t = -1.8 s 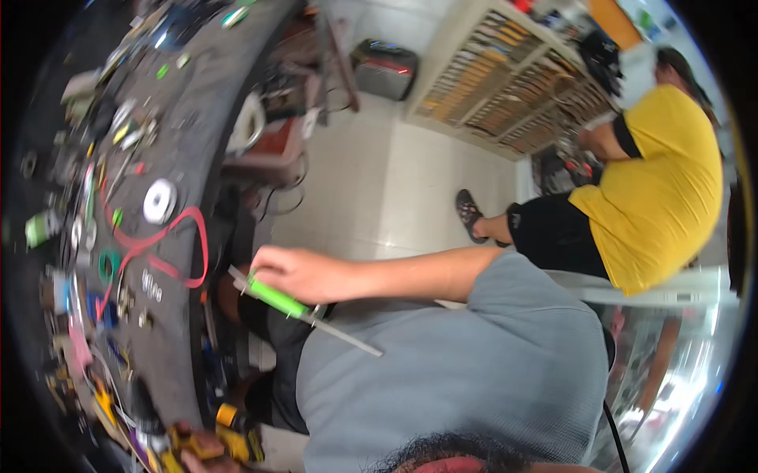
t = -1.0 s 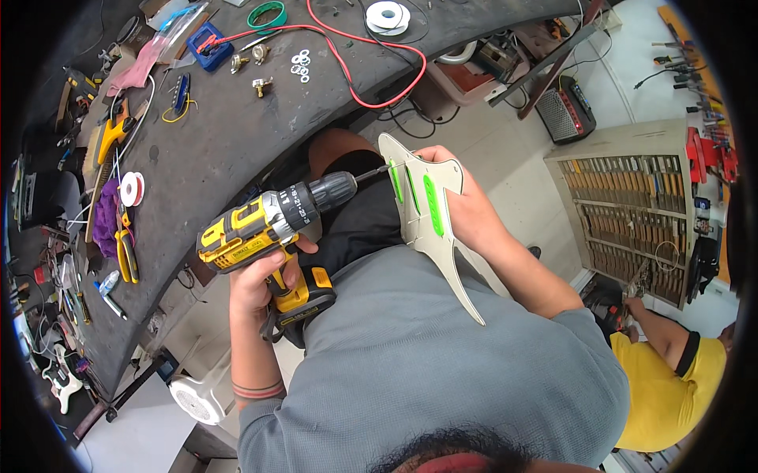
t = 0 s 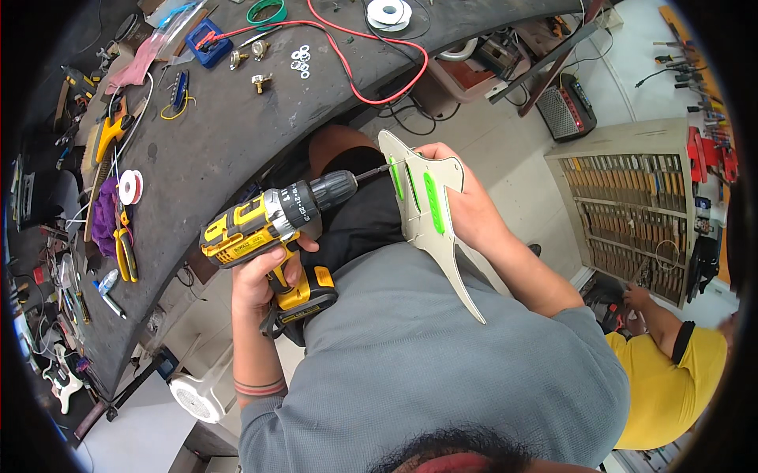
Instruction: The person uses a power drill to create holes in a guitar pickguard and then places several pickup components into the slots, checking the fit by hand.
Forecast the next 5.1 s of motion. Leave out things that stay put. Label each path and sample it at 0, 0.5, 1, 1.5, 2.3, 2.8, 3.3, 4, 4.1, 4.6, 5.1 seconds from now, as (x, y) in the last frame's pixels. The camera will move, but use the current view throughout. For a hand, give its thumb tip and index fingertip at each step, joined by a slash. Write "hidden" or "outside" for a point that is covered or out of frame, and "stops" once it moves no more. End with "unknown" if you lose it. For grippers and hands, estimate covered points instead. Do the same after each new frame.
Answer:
yellow and black cordless drill: (263, 227) (261, 228) (260, 229) (261, 230) (263, 229) (265, 229) (265, 228) (265, 231) (260, 238) (279, 259) (287, 254)
cream guitar pickguard with green pickups: (424, 203) (422, 205) (420, 206) (418, 207) (412, 209) (415, 209) (416, 210) (413, 205) (419, 201) (437, 200) (443, 200)
left hand: (280, 254)/(294, 221) (276, 253)/(288, 225) (278, 254)/(289, 228) (279, 255)/(291, 229) (282, 255)/(294, 231) (284, 252)/(297, 227) (286, 251)/(299, 226) (285, 254)/(297, 222) (280, 261)/(290, 225) (298, 292)/(294, 231) (308, 281)/(298, 221)
right hand: (415, 175)/(409, 164) (417, 166)/(404, 165) (413, 168)/(401, 166) (411, 168)/(399, 165) (405, 170)/(394, 165) (409, 170)/(397, 164) (410, 173)/(398, 165) (417, 200)/(400, 168) (423, 200)/(406, 165) (436, 210)/(426, 159) (442, 208)/(432, 171)

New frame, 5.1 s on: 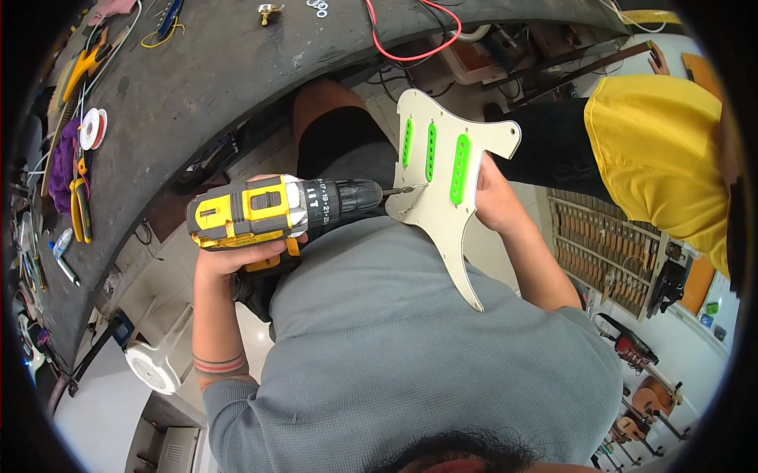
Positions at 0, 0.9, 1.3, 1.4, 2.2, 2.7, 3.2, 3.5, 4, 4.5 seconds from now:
yellow and black cordless drill: (263, 215) (267, 213) (267, 215) (268, 216) (273, 216) stops
left hand: (284, 248)/(279, 179) (286, 246)/(282, 183) (289, 248)/(286, 185) (289, 248)/(287, 184) (295, 249)/(293, 184) (297, 248)/(297, 184) stops

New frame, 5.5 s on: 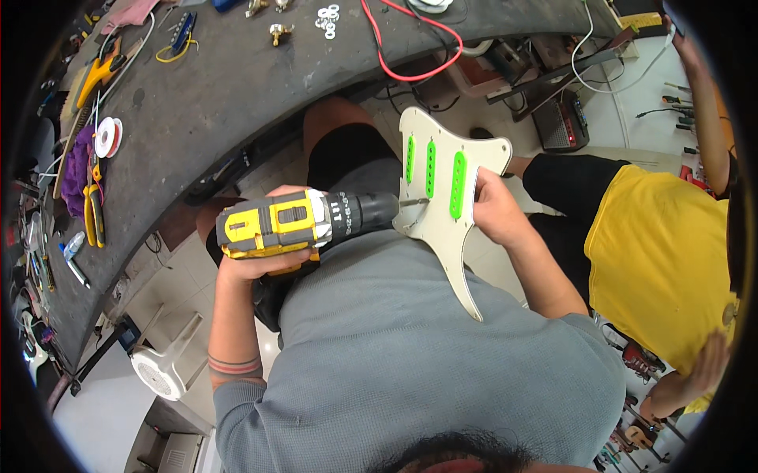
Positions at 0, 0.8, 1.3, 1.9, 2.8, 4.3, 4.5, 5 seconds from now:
yellow and black cordless drill: (288, 225) (283, 227) (284, 225) (151, 269) (149, 115) (113, 149) stops
cream guitar pickguard with green pickups: (441, 192) (428, 188) (427, 186) (445, 184) (454, 168) (287, 228) (284, 227) (278, 225)
left hand: (308, 256)/(313, 200) (305, 259)/(309, 204) (306, 258)/(305, 196) (186, 292)/(127, 218) (143, 151)/(131, 83) (241, 204)/(234, 203) (244, 202)/(241, 202) (239, 202)/(241, 201)
right hand: (441, 204)/(435, 156) (434, 197)/(420, 154) (432, 197)/(418, 152) (445, 178)/(431, 156) (476, 138)/(444, 110) (274, 214)/(251, 204) (287, 179)/(261, 175) (323, 157)/(305, 173)

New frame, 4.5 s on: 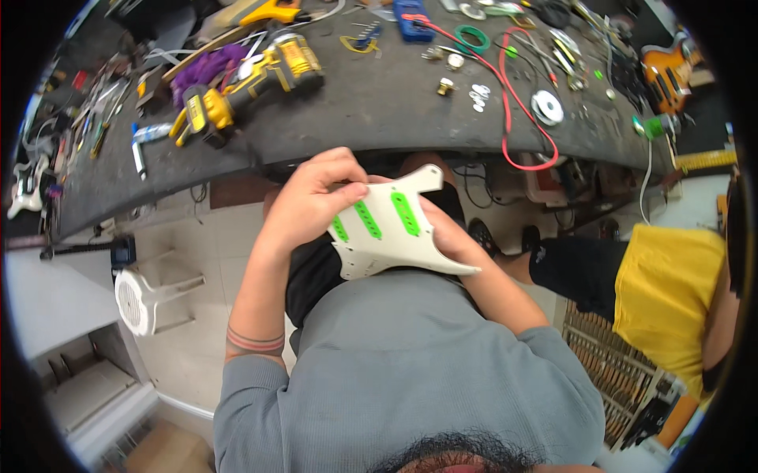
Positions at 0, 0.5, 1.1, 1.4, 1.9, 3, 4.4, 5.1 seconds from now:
cream guitar pickguard with green pickups: (379, 231) (369, 228) (366, 232) (341, 220) (315, 205) (355, 202) (403, 223) (406, 232)
left hand: (368, 192)/(361, 191) (353, 191)/(352, 192) (342, 202)/(344, 195) (302, 192)/(307, 186) (259, 192)/(264, 174) (300, 211)/(297, 206) (383, 200)/(374, 176) (386, 201)/(388, 193)
right hand: (399, 195)/(372, 182) (432, 194)/(407, 200) (408, 204)/(388, 200) (434, 183)/(405, 196) (386, 168)/(376, 187) (393, 177)/(402, 186) (451, 179)/(437, 188) (420, 193)/(420, 181)

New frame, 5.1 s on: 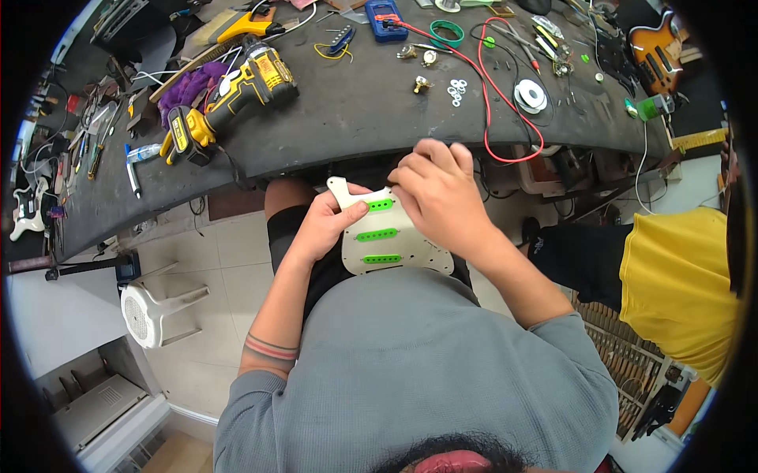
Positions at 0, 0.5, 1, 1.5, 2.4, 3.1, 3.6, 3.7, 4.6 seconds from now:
cream guitar pickguard with green pickups: (391, 234) (391, 238) (392, 238) (390, 242) (390, 244) (387, 247) stops
left hand: (369, 205)/(371, 197) (363, 209)/(369, 200) (363, 215)/(366, 204) (363, 218)/(365, 207) (353, 221)/(358, 206) stops
right hand: (400, 194)/(399, 182) (396, 204)/(395, 191) (395, 208)/(393, 194) (395, 209)/(394, 197) (388, 214)/(390, 199) (396, 217)/(392, 209) (396, 219)/(394, 210) (397, 219)/(395, 209) (391, 223)/(391, 214)

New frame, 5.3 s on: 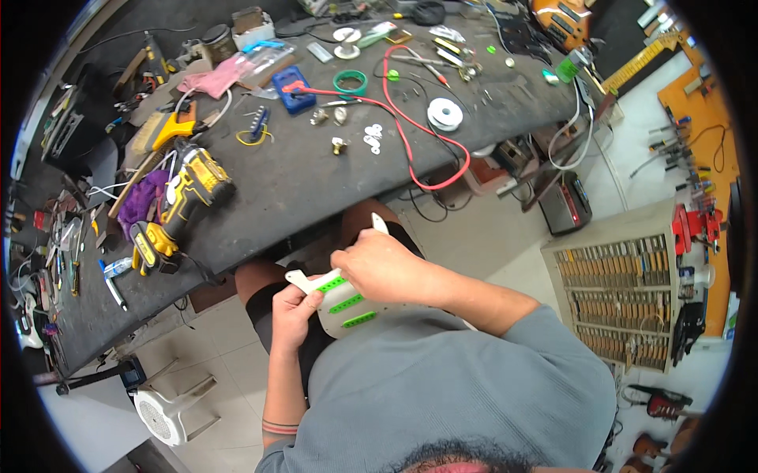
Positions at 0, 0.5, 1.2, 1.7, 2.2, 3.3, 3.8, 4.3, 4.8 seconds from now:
cream guitar pickguard with green pickups: (355, 304) (356, 300) (325, 297) (338, 290) (342, 300) (370, 323) (341, 347) (336, 348) (347, 316)
left hand: (321, 292)/(324, 278) (330, 289)/(334, 274) (295, 285)/(297, 274) (296, 276)/(305, 266) (291, 283)/(303, 282) (337, 305)/(343, 282) (303, 348)/(310, 338) (304, 357)/(304, 348) (315, 319)/(320, 309)
right hand: (356, 278)/(351, 270) (351, 269)/(351, 266) (317, 266)/(315, 261) (423, 322)/(389, 348) (557, 456)/(537, 468) (633, 430)/(626, 425) (433, 253)/(418, 262) (348, 283)/(315, 286) (387, 254)/(382, 238)

